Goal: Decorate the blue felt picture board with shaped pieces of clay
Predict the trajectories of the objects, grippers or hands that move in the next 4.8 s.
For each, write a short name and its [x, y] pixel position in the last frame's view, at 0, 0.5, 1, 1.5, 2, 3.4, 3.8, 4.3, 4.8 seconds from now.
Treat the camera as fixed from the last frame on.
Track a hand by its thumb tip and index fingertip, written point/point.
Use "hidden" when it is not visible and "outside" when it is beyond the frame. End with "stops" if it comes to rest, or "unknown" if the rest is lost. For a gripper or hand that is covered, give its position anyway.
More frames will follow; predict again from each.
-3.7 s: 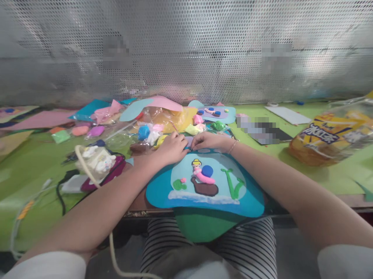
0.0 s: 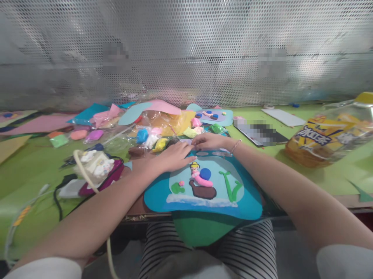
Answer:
blue felt picture board with clay snail: [202, 186] [203, 187] [196, 184] stops
left hand: [195, 159]/[193, 150] [189, 150]/[184, 154] [177, 151]/[176, 154] [173, 149]/[175, 151] [184, 153]/[186, 154] [192, 158]/[190, 157] [191, 158]/[190, 157] stops

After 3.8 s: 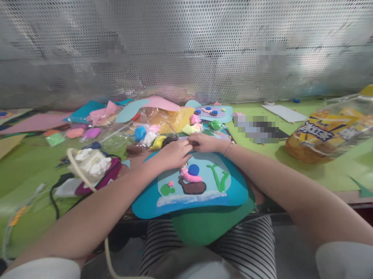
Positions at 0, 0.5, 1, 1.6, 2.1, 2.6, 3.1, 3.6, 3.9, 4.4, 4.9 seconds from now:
left hand: [190, 156]/[189, 154] [190, 156]/[189, 154] [188, 154]/[186, 153] [185, 149]/[184, 150] [187, 148]/[185, 148] [181, 146]/[182, 149] [181, 151]/[184, 153] [179, 154]/[180, 158] [179, 153]/[181, 156] [180, 154]/[181, 157] [181, 154]/[184, 155]

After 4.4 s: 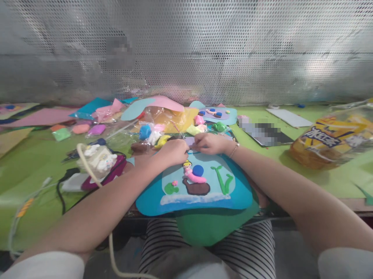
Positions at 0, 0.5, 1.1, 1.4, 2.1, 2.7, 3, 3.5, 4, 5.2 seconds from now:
black clay in clear plastic wrap: [176, 138] [176, 138] [176, 138] [176, 138] [176, 138] [176, 138] [176, 138] [176, 138] [176, 138] [185, 135]
left hand: [184, 153]/[184, 156] [185, 154]/[188, 155] [185, 154]/[185, 157] [184, 153]/[183, 156] [183, 155]/[183, 158] [183, 155]/[181, 158] [182, 157]/[181, 160] [183, 156]/[182, 159] [183, 157]/[183, 159] [179, 142]/[181, 133]
right hand: [198, 150]/[199, 154] [195, 144]/[198, 150] [195, 149]/[193, 152] [197, 149]/[191, 151] [201, 151]/[190, 152] [202, 148]/[192, 151] [202, 149]/[193, 153] [202, 149]/[193, 152] [202, 148]/[192, 152] [194, 138]/[192, 135]

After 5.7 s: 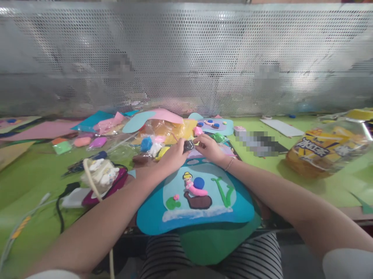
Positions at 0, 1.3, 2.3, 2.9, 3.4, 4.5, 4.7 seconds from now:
black clay in clear plastic wrap: [188, 146] [188, 152] [186, 150] [183, 152] stops
left hand: [189, 152]/[186, 144] [194, 154]/[191, 154] [188, 153]/[182, 151] [184, 156]/[177, 152] stops
right hand: [196, 146]/[194, 146] [197, 151]/[201, 154] [195, 148]/[191, 149] [195, 149]/[191, 149] [194, 145]/[189, 143] [194, 149]/[194, 147] [194, 149]/[197, 149]

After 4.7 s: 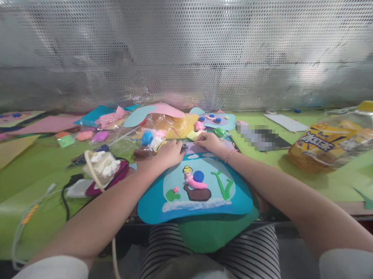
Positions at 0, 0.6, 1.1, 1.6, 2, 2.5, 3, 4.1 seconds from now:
right hand: [195, 144]/[197, 144] [193, 141]/[197, 144] [192, 141]/[195, 146] [193, 144]/[191, 145] [193, 142]/[189, 144] [193, 143]/[189, 145] [192, 146]/[188, 147] [193, 148]/[189, 150]

